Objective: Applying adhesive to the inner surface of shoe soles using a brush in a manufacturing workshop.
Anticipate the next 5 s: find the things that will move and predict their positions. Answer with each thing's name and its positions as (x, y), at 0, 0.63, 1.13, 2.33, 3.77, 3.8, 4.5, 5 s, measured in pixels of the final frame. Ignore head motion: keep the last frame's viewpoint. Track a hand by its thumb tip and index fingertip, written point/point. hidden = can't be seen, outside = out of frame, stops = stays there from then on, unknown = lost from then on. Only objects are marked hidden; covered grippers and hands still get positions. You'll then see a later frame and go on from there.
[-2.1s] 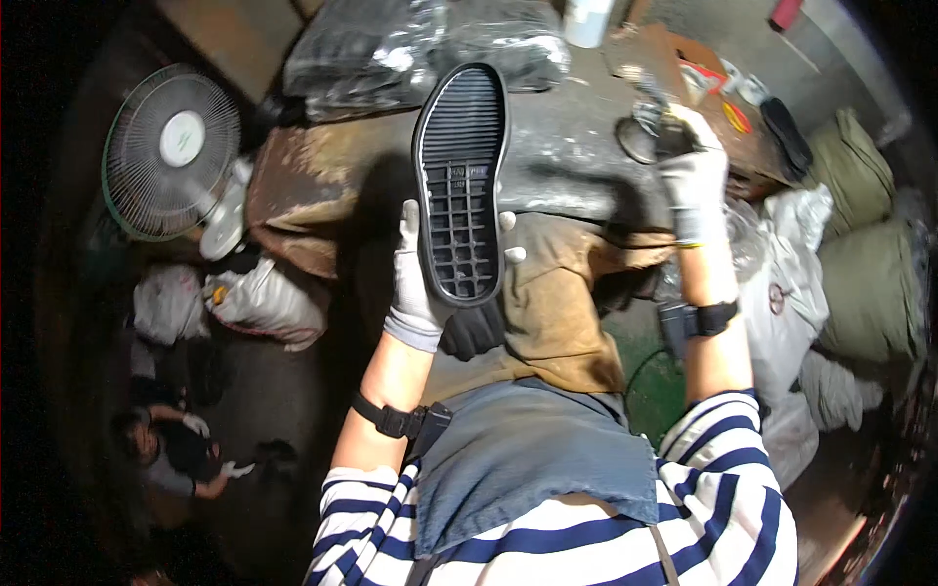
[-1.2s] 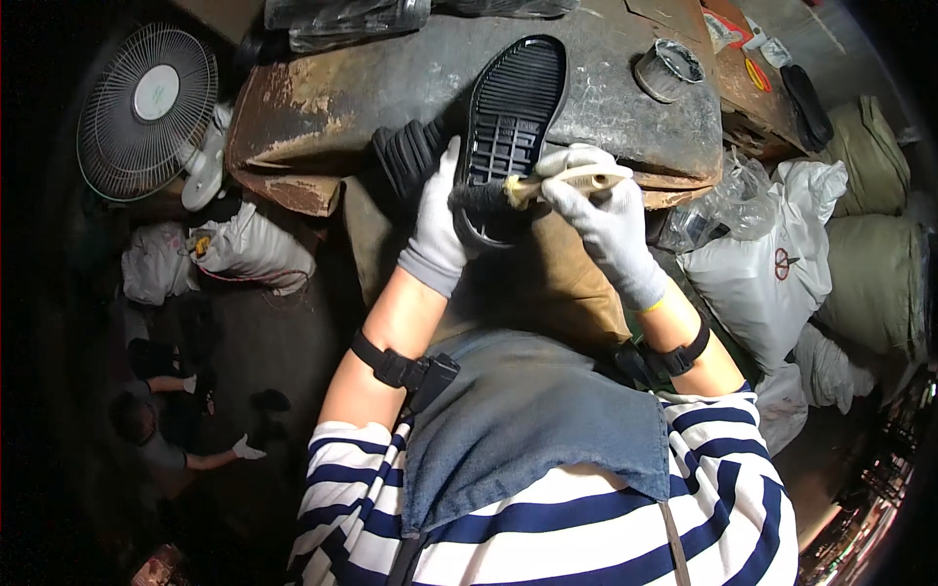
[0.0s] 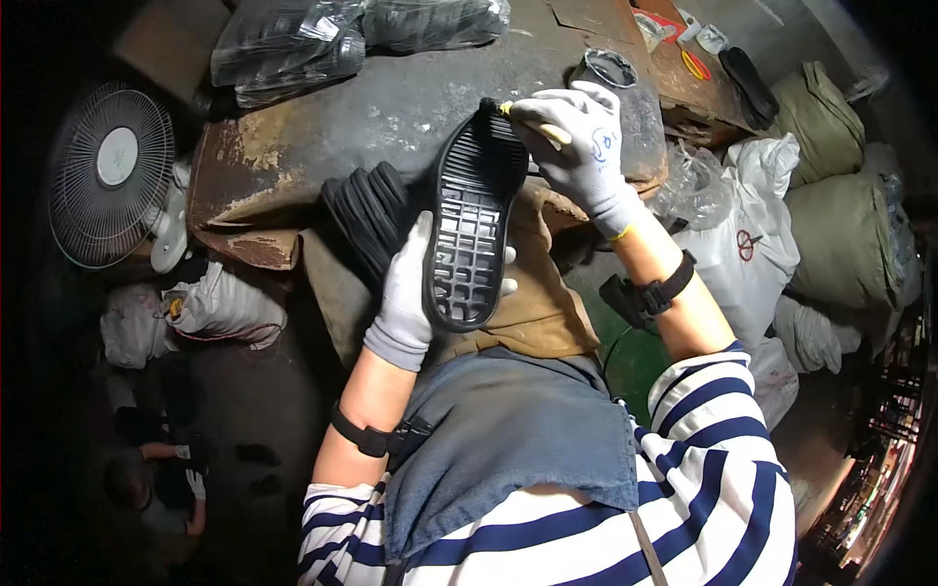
adhesive brush with cream handle: (520, 117) (520, 120) (458, 222) (556, 130) (636, 107) (633, 107) (644, 95) (649, 69)
black rubber shoe sole: (475, 217) (468, 208) (447, 191) (368, 286) (284, 485) (284, 485) (284, 485) hidden
black rubber shoe sole: (346, 226) (346, 226) (346, 226) hidden (385, 247) (393, 244) (403, 251) (324, 235)
left hand: (420, 215)/(482, 208) (421, 207)/(482, 197) (400, 203)/(439, 187) (318, 324)/(359, 303) (370, 202)/(354, 198) (375, 208)/(363, 204) (395, 247)/(367, 229) (288, 249)/(271, 201)
right hand: (520, 131)/(515, 113) (516, 137)/(514, 123) (471, 239)/(466, 221) (589, 133)/(575, 115) (638, 131)/(629, 107) (636, 129)/(627, 105) (682, 117)/(675, 99) (657, 68)/(661, 60)

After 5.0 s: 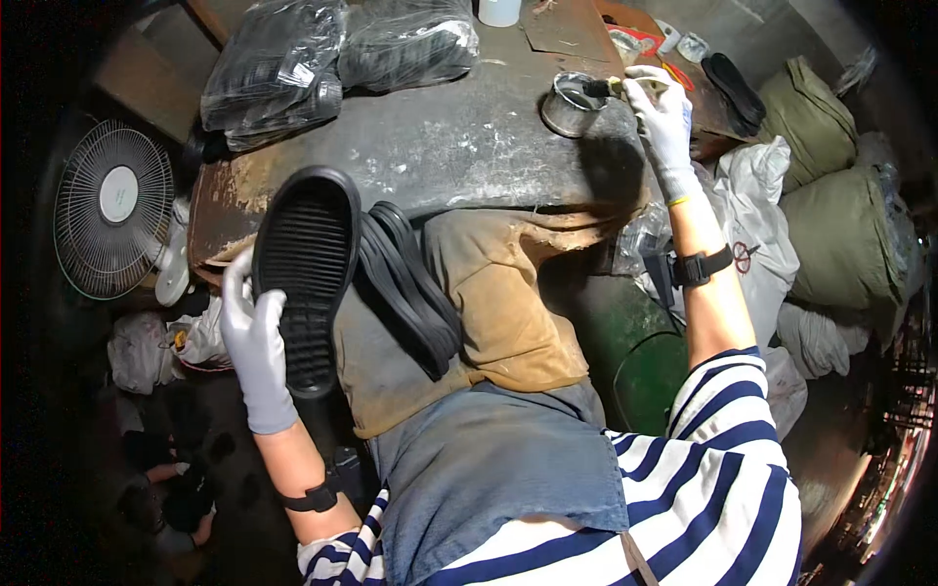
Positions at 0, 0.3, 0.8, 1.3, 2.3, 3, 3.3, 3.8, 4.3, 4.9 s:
adhesive brush with cream handle: (619, 88) (600, 89) (624, 87) (627, 95) (472, 180) (481, 276) (521, 181) (523, 136) (499, 153) (444, 221)
black rubber shoe sole: (306, 278) (343, 263) (322, 228) (422, 207) (452, 223) (441, 211) (444, 211) (464, 241) (452, 251) (439, 235)
left hand: (273, 293)/(257, 248) (355, 297)/(347, 278) (277, 242)/(328, 209) (365, 223)/(446, 194) (402, 225)/(461, 209) (378, 222)/(430, 214) (387, 231)/(437, 227) (408, 249)/(470, 242) (404, 247)/(467, 235) (394, 241)/(433, 219)
right hand: (626, 85)/(630, 77) (591, 91)/(599, 82) (648, 88)/(639, 86) (649, 100)/(644, 97) (491, 178)/(489, 161) (488, 293)/(489, 277) (527, 184)/(531, 171) (530, 156)/(521, 133) (498, 164)/(501, 157) (461, 240)/(457, 225)

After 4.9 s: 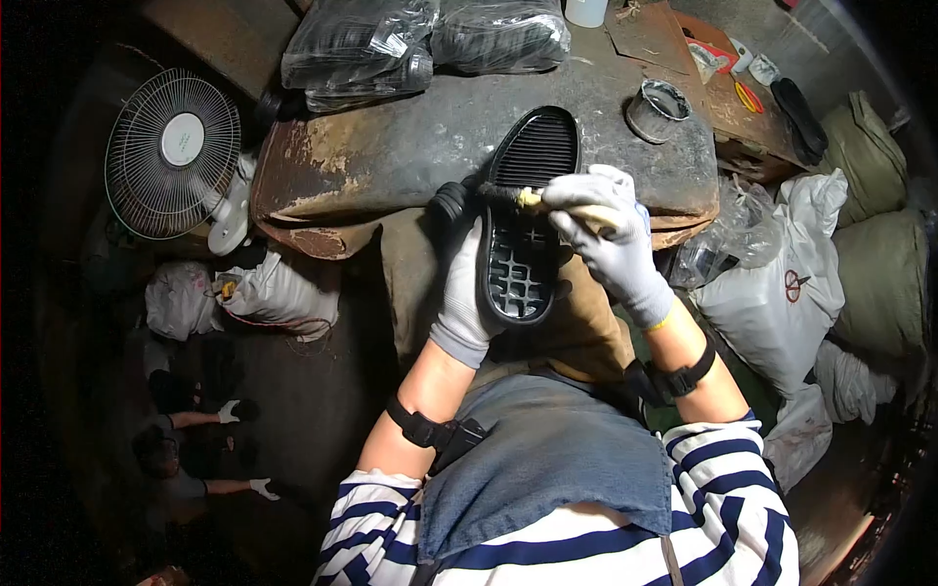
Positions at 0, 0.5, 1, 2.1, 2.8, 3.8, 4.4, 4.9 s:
adhesive brush with cream handle: (539, 202) (517, 308) (529, 256) (698, 101) (690, 104) (606, 138) (579, 242) (624, 118)
black rubber shoe sole: (526, 217) (480, 182) (473, 177) hidden hidden hidden hidden hidden
black rubber shoe sole: (444, 209) hidden hidden (453, 273) (463, 146) (568, 198) (532, 156) (550, 208)
left hand: (481, 217)/(523, 200) (434, 199)/(506, 185) (414, 205)/(460, 186) (456, 275)/(476, 258) (444, 169)/(448, 151) (514, 197)/(575, 204) (485, 167)/(529, 167) (510, 201)/(549, 194)
right hand: (553, 223)/(552, 208) (553, 333)/(538, 323) (538, 265)/(535, 247) (721, 95)/(718, 88) (704, 101)/(703, 98) (630, 133)/(622, 125) (594, 247)/(593, 245) (627, 124)/(628, 117)

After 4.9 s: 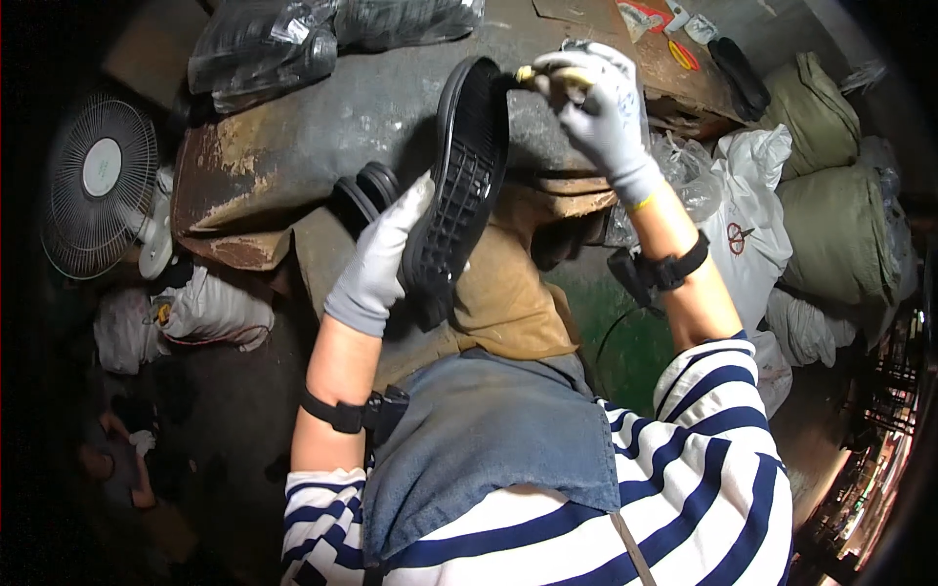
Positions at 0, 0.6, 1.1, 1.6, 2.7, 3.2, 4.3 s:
adhesive brush with cream handle: (536, 78) (518, 109) (471, 171) (438, 277) (580, 97) (611, 51) (583, 45)
black rubber shoe sole: (459, 183) (457, 204) (450, 200) (409, 176) (237, 444) hidden hidden
black rubber shoe sole: (356, 202) (356, 202) (356, 202) (356, 202) (356, 202) (380, 253) (352, 177)
left hand: (415, 181)/(459, 168) (409, 203)/(469, 199) (415, 204)/(460, 198) (370, 187)/(414, 167) (228, 444)/(225, 407) (393, 279)/(373, 264) (331, 202)/(393, 164)
right hand: (541, 84)/(542, 76) (525, 128)/(519, 113) (486, 187)/(485, 177) (459, 296)/(449, 282) (611, 97)/(607, 80) (611, 48)/(617, 39) (608, 62)/(597, 55)

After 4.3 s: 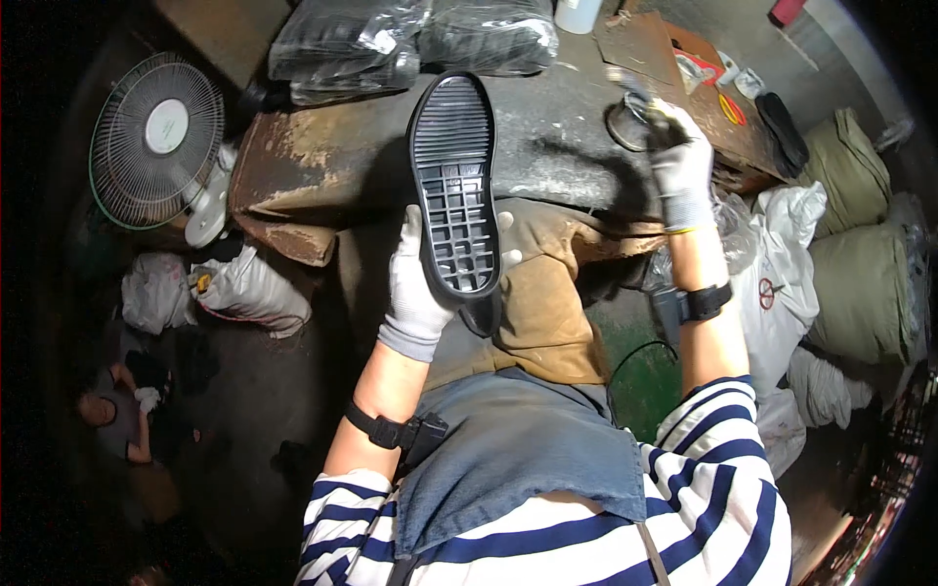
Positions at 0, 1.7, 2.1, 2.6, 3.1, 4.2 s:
adhesive brush with cream handle: (645, 97) (563, 137) (521, 139) (497, 175) (475, 197) (462, 238)
black rubber shoe sole: (456, 188) (468, 220) (471, 243) (463, 241) (453, 239) (406, 230)
left hand: (409, 208)/(470, 184) (418, 223)/(474, 224) (423, 238)/(486, 235) (425, 237)/(482, 225) (422, 228)/(471, 218) (390, 240)/(416, 220)
right hand: (666, 115)/(656, 107) (568, 138)/(575, 131) (522, 156)/(516, 137) (505, 193)/(502, 177) (487, 215)/(484, 201) (471, 250)/(467, 231)

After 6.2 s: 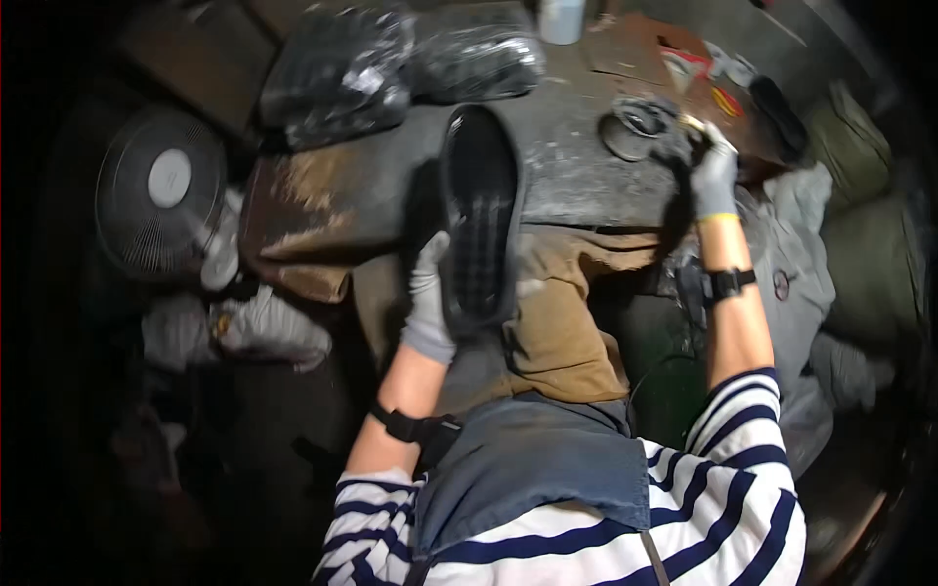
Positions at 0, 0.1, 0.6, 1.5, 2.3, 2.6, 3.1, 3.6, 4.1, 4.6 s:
adhesive brush with cream handle: (686, 120) (687, 118) (581, 153) (537, 268) (577, 186) (541, 198) (528, 222) (488, 309) (493, 309) (469, 195)
black rubber shoe sole: (479, 217) (516, 216) (533, 260) (497, 224) (520, 271) (515, 275) (505, 276) (475, 245) (430, 227) (395, 300)
left hand: (437, 235)/(487, 218) (473, 231)/(535, 216) (484, 260)/(541, 262) (453, 222)/(496, 217) (476, 269)/(523, 276) (475, 270)/(526, 272) (472, 273)/(518, 266) (440, 251)/(479, 239) (382, 250)/(433, 233) (376, 325)/(418, 306)
right hand: (706, 120)/(686, 113) (710, 125)/(697, 115) (600, 147)/(599, 139) (549, 281)/(550, 272) (582, 206)/(574, 185) (554, 219)/(543, 198) (541, 233)/(541, 223) (505, 327)/(497, 311) (506, 314)/(507, 298) (479, 191)/(482, 176)

